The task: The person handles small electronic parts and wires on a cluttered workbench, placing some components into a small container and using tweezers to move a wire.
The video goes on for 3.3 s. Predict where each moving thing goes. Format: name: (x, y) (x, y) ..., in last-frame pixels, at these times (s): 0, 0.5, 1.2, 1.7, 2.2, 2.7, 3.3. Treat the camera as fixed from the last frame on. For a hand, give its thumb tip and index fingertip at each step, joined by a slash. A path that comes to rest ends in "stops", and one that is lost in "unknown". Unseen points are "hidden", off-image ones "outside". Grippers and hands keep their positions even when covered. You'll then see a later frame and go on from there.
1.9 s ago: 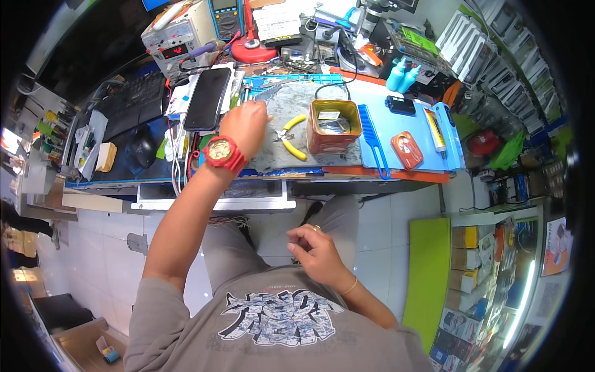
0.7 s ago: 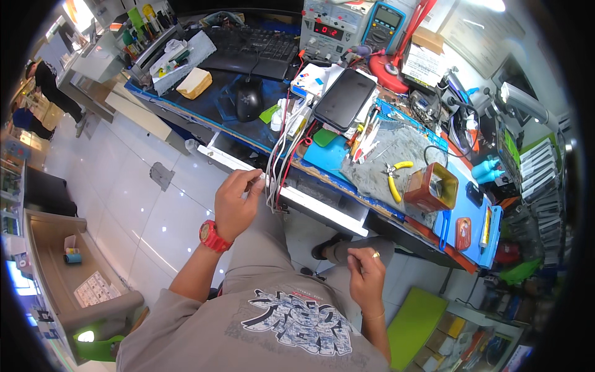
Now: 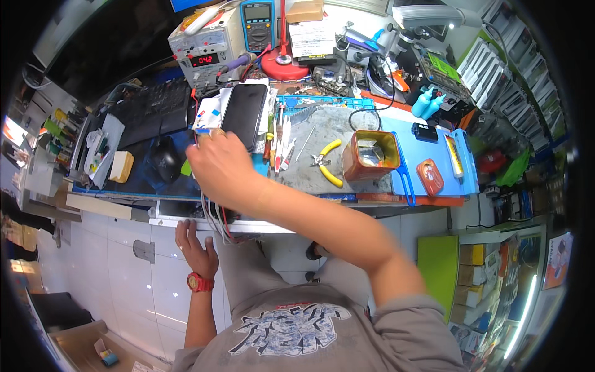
white drawer: (234, 220) (241, 226) (239, 228) (203, 220) stops
left hand: (206, 237)/(191, 223) (217, 237)/(189, 226) (218, 242)/(189, 230) (357, 277)/(357, 274) (348, 284)/(352, 281) (340, 283)/(347, 280) (364, 287)/(361, 280)
right hand: (209, 168)/(205, 162) (330, 99)/(326, 97) (333, 96)/(330, 96) (326, 109)/(324, 105) (320, 115)/(322, 109) (320, 113)/(324, 109) (313, 117)/(314, 109)

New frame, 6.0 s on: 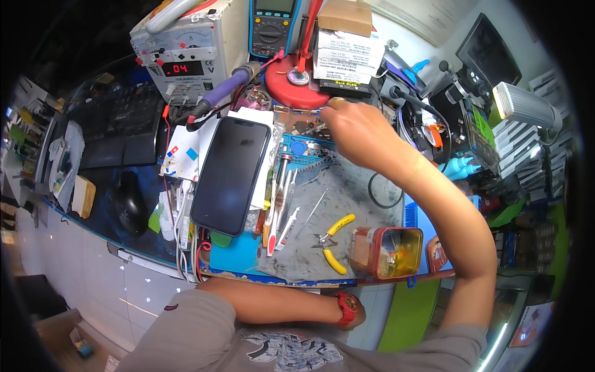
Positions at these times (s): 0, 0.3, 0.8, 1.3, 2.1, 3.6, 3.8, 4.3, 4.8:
small flat metal piece: hidden hidden hidden hidden hidden hidden hidden (310, 91) (407, 233)
right hand: (338, 126)/(337, 122) (332, 120)/(326, 112) (323, 117)/(322, 111) (321, 97)/(319, 91) (296, 113)/(297, 110) (303, 112)/(304, 106) (304, 120)/(303, 113) (308, 104)/(316, 104) (416, 239)/(406, 225)

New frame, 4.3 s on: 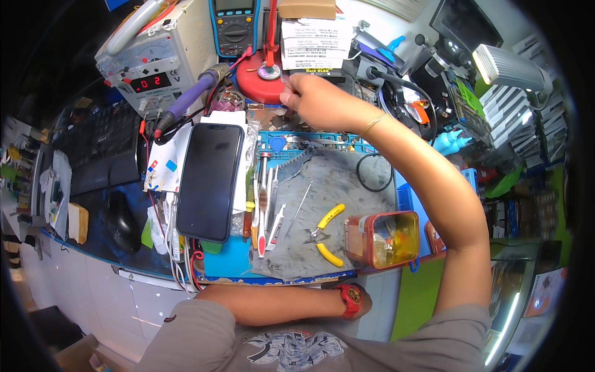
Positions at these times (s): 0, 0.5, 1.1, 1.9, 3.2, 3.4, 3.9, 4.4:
white drawer: (177, 285) (177, 285) (177, 285) (177, 285) (177, 285) (177, 285) (177, 285) (215, 255)
small flat metal piece: (286, 84) (402, 219) hidden hidden hidden hidden hidden hidden
small silver component: hidden hidden hidden (332, 110) (328, 106) (346, 109) (416, 229) hidden
left hand: (344, 311)/(348, 306) (341, 308)/(343, 305) (342, 304)/(347, 299) (347, 305)/(350, 302) (348, 306)/(349, 302) (353, 304)/(354, 299) (162, 308)/(173, 305) (153, 259)/(180, 245)
right hand: (285, 97)/(294, 97) (412, 225)/(400, 210) (403, 188)/(398, 171) (353, 126)/(346, 122) (331, 113)/(335, 105) (350, 113)/(353, 103) (423, 236)/(422, 227) (390, 158)/(385, 149)

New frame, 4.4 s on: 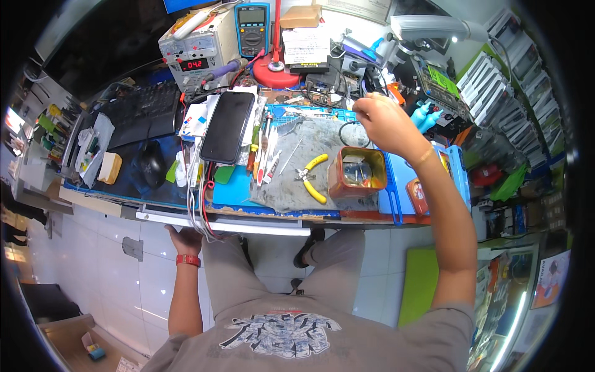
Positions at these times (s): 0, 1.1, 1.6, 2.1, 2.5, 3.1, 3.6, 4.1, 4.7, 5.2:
white drawer: (223, 224) (223, 252) (222, 250) (220, 250) (215, 248) (217, 249) (219, 247) (216, 258) stops
left hand: (166, 225)/(192, 218) (176, 255)/(186, 244) (179, 256)/(188, 246) (180, 262)/(189, 253) (182, 263)/(187, 256) (192, 261)/(190, 257) (196, 258)/(190, 254) (191, 265)/(189, 257) (201, 265)/(189, 258) (203, 265)/(190, 259)
right hand: (361, 117)/(359, 112) (330, 84)/(332, 84) (320, 96)/(326, 93) (320, 91)/(319, 90) (316, 91)/(313, 89) (374, 146)/(376, 141) (397, 107)/(397, 105) (352, 94)/(359, 98) (356, 106)/(355, 101) (353, 105)/(358, 99)

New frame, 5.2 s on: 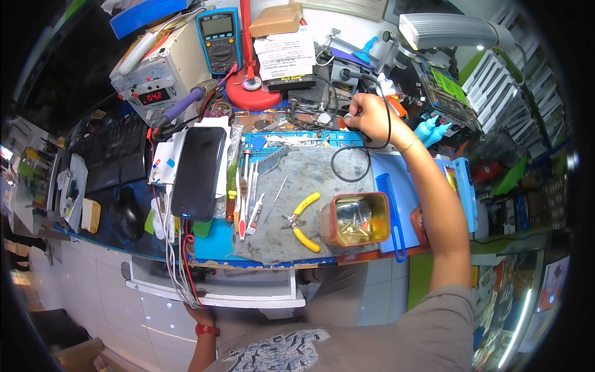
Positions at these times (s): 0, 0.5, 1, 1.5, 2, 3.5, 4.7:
left hand: (202, 293)/(188, 288) (194, 293)/(189, 288) (195, 287)/(191, 281) (200, 290)/(192, 286) (205, 294)/(189, 289) (149, 302)/(148, 298) (164, 297)/(155, 279)
right hand: (348, 122)/(355, 114) (323, 122)/(325, 118) (336, 118)/(334, 110) (413, 146)/(409, 141) (343, 160)/(338, 154) (378, 143)/(378, 138) (330, 125)/(310, 118)

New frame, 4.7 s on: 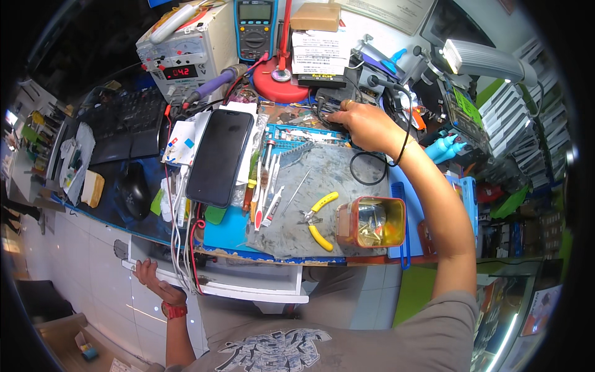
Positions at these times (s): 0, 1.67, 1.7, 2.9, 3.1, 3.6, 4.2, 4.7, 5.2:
thin black wire: (327, 112) (327, 112) (327, 112) (327, 112) (327, 112) (327, 112) (327, 112) (325, 131) (324, 132)
small dark phone part: hidden hidden hidden (316, 126) (331, 118) (430, 171) hidden hidden hidden
right hand: (351, 128)/(333, 118) (324, 129)/(329, 124) (325, 128)/(329, 123) (319, 134)/(320, 121) (336, 117)/(332, 114) (438, 168)/(433, 165) (339, 133)/(339, 130) (312, 107)/(313, 103) (306, 100)/(309, 104)

